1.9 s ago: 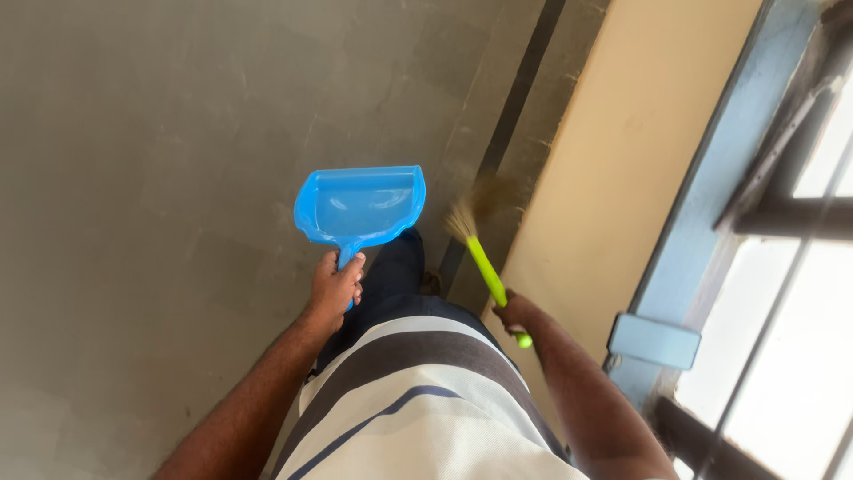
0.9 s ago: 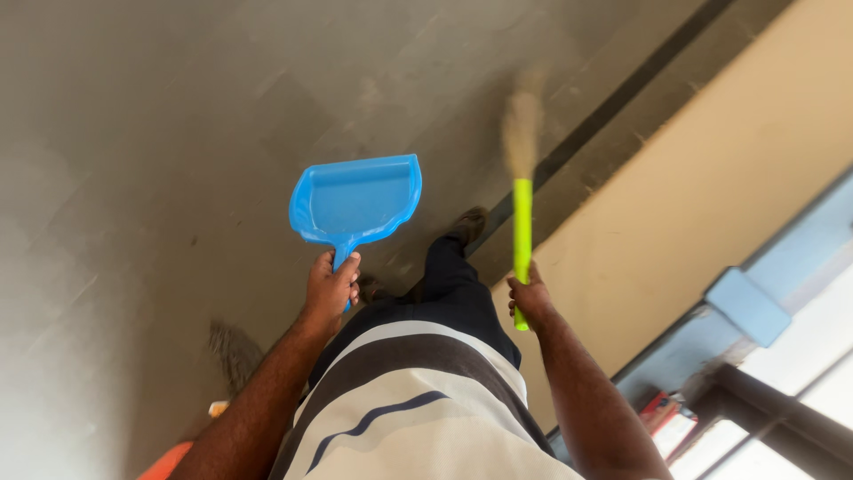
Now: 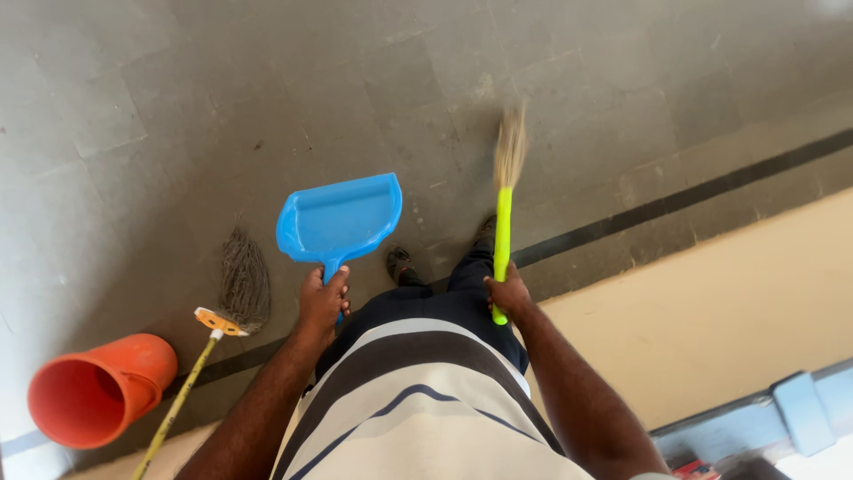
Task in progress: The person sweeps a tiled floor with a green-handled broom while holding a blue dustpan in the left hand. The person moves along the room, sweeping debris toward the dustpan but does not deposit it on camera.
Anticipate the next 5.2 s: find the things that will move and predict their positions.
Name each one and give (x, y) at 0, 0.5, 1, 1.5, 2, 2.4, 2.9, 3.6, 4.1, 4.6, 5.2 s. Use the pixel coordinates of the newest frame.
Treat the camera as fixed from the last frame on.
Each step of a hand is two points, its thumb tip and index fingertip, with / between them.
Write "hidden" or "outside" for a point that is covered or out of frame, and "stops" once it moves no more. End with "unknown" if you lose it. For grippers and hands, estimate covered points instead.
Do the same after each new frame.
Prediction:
blue plastic dustpan: (340, 223) (372, 209) (406, 217) (380, 241) (317, 286) (217, 236) (147, 234) (83, 148) (28, 72) outside outside
green-handled grass broom: (504, 208) (478, 201) (521, 184) (464, 255) (430, 118) (308, 227) (292, 122) (162, 104) outside outside (143, 1)
left hand: (345, 268)/(341, 277) (386, 251)/(382, 260) (430, 255)/(430, 264) (414, 270)/(416, 281) (355, 306)/(360, 314) (254, 267)/(260, 273) (180, 264)/(186, 273) (109, 180)/(121, 191) (50, 110)/(63, 125) outside outside
right hand: (480, 276)/(500, 256) (527, 286)/(524, 263) (557, 239)/(557, 229) (508, 250)/(508, 243) (463, 156)/(472, 154) (353, 237)/(360, 234) (330, 178)/(342, 172) (202, 122)/(210, 125) (244, 12)/(258, 14) (37, 113)/(61, 100) (138, 52)/(176, 41)

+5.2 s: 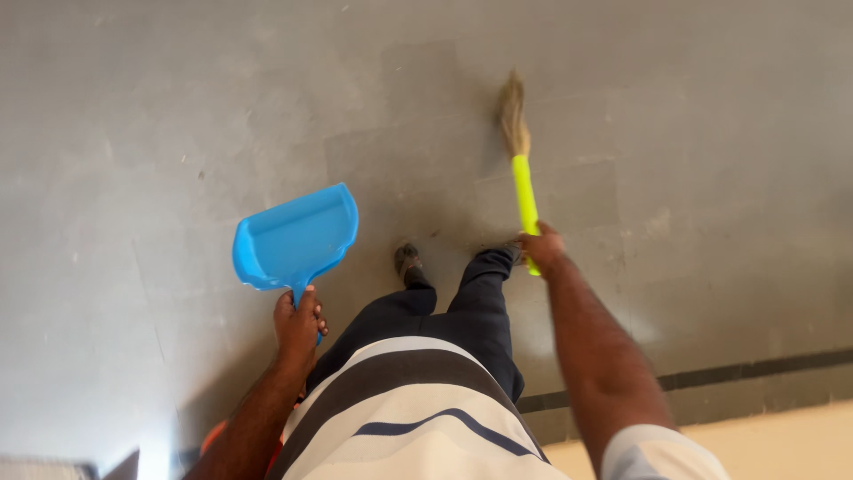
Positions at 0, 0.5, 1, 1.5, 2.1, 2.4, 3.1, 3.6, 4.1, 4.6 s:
blue plastic dustpan: (296, 241) (398, 186) (523, 160) (602, 136) (743, 122) (815, 93) (816, 152) (840, 152) outside outside
green-handled grass broom: (522, 176) (477, 232) (671, 217) (718, 291) (706, 220) (769, 254) (714, 275) (635, 399) (730, 399) (812, 445)
left hand: (311, 287)/(310, 298) (395, 236)/(387, 246) (511, 207)/(499, 215) (578, 184)/(566, 188) (707, 154)/(688, 158) (769, 121)/(749, 120) (779, 152)/(760, 150) (799, 158)/(783, 153) (839, 265)/(821, 259) outside/(842, 265)
right hand: (513, 228)/(532, 211) (495, 285)/(500, 267) (653, 272)/(673, 258) (629, 355)/(660, 359) (679, 266)/(677, 268) (690, 295)/(705, 311) (681, 302)/(664, 316) (612, 373)/(588, 374) (699, 422)/(689, 431) (793, 439)/(761, 436)

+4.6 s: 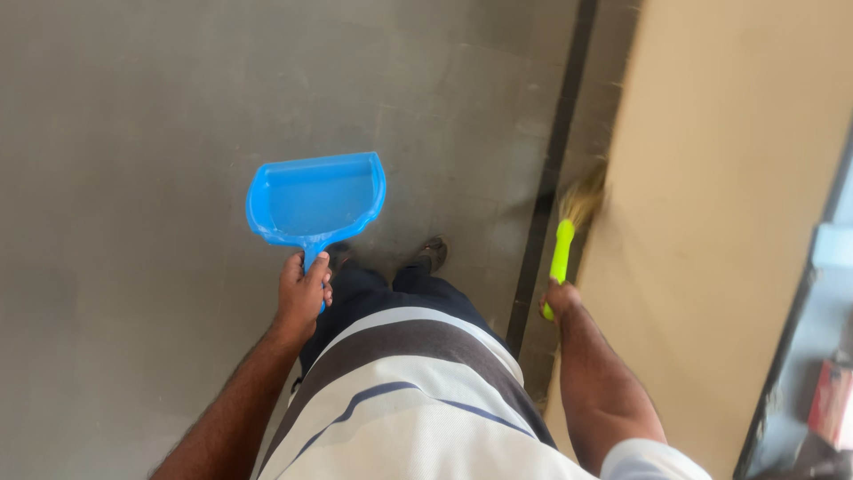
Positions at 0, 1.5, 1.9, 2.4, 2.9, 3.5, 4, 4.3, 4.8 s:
blue plastic dustpan: (316, 203) outside outside outside outside outside outside outside outside
green-handled grass broom: (564, 240) (478, 43) (590, 92) outside outside outside outside outside outside
left hand: (324, 255)/(323, 263) (342, 48)/(339, 61) (370, 9)/(365, 26) outside outside outside outside outside outside
right hand: (544, 265)/(542, 276) (496, 123)/(515, 110) (552, 124)/(553, 143) (648, 54)/(664, 57) outside outside outside outside outside

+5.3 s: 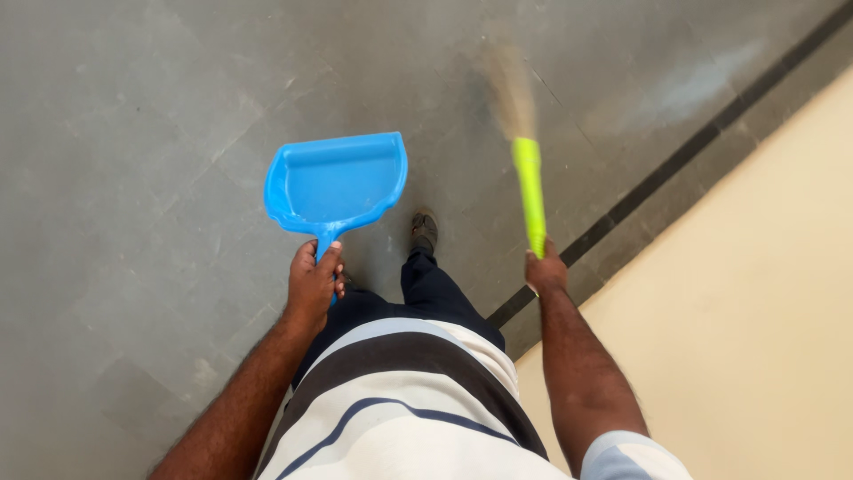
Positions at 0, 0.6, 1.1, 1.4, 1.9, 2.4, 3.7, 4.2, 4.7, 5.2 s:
blue plastic dustpan: (336, 185) (280, 278) (273, 290) (229, 327) (194, 385) (199, 377) (223, 328) (190, 360) (162, 439) (164, 464)
green-handled grass broom: (526, 160) (496, 147) (309, 125) (355, 143) (166, 216) (239, 247) (56, 221) (148, 319) (57, 297) (165, 369)
left hand: (337, 245)/(337, 249) (317, 311)/(322, 319) (313, 312)/(322, 315) (271, 336)/(284, 339) (238, 376)/(252, 376) (233, 356)/(247, 353) (229, 288)/(241, 281) (201, 319)/(214, 313) (177, 407)/(188, 399) (176, 430)/(190, 423)
right hand: (529, 250)/(544, 239) (519, 199)/(526, 191) (373, 164)/(375, 145) (399, 187)/(408, 175) (237, 216)/(242, 209) (249, 187)/(258, 178) (92, 193)/(96, 181) (136, 254)/(153, 245) (88, 265)/(93, 257) (152, 335)/(162, 328)

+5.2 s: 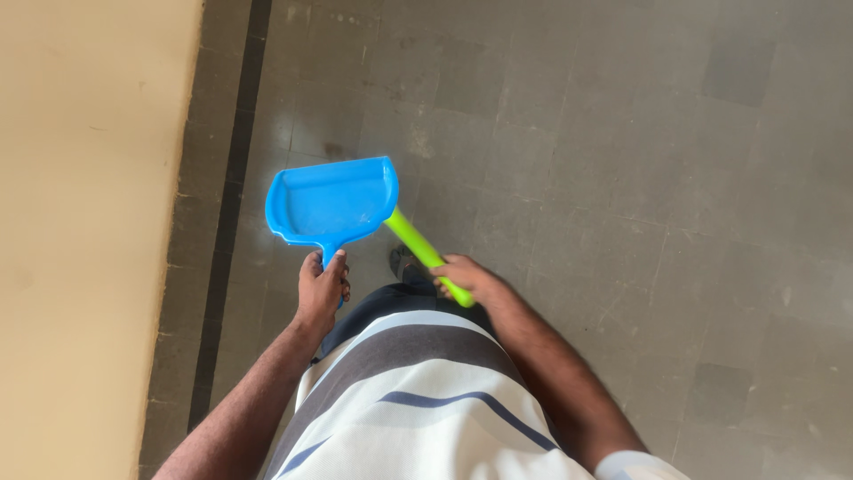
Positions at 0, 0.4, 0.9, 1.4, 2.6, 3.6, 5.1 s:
blue plastic dustpan: (332, 205) (326, 238) (399, 296) (432, 365) (290, 461) (332, 398) (458, 219)
green-handled grass broom: (407, 233) (494, 247) (510, 330) (595, 396) (429, 398) (456, 365) (513, 426)
left hand: (342, 254)/(338, 260) (338, 283)/(334, 291) (403, 342)/(397, 348) (426, 410)/(419, 414) outside (352, 439)/(351, 442) (434, 257)/(424, 261)
right hand: (431, 272)/(432, 266) (490, 289)/(492, 285) (526, 395)/(524, 380) (578, 460)/(587, 444) (477, 469)/(484, 432) (502, 428)/(507, 396) (469, 436)/(464, 447)

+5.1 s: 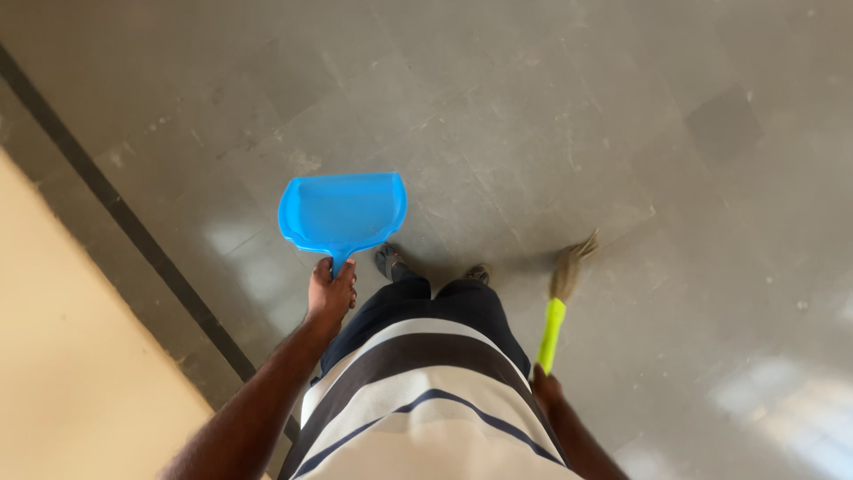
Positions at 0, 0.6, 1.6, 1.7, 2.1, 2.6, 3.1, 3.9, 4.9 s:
blue plastic dustpan: (343, 216) (329, 203) (417, 180) (410, 178) (380, 222) (351, 250) (261, 288) (176, 270) outside
green-handled grass broom: (554, 317) (563, 209) (572, 69) (608, 86) (566, 145) (373, 107) (378, 146) (209, 200) (74, 90)
left hand: (351, 262)/(349, 271) (342, 249)/(339, 258) (444, 218)/(440, 225) (439, 218)/(436, 224) (425, 245)/(424, 257) (400, 266)/(402, 275) (312, 298)/(319, 304) (225, 265)/(234, 270) (29, 165)/(46, 174)
right hand: (525, 356)/(531, 365) (547, 282)/(556, 278) (597, 154)/(599, 145) (620, 172)/(621, 169) (587, 178)/(594, 187) (478, 157)/(462, 127) (430, 164)/(441, 166) (253, 164)/(245, 160) (128, 73)/(136, 57)

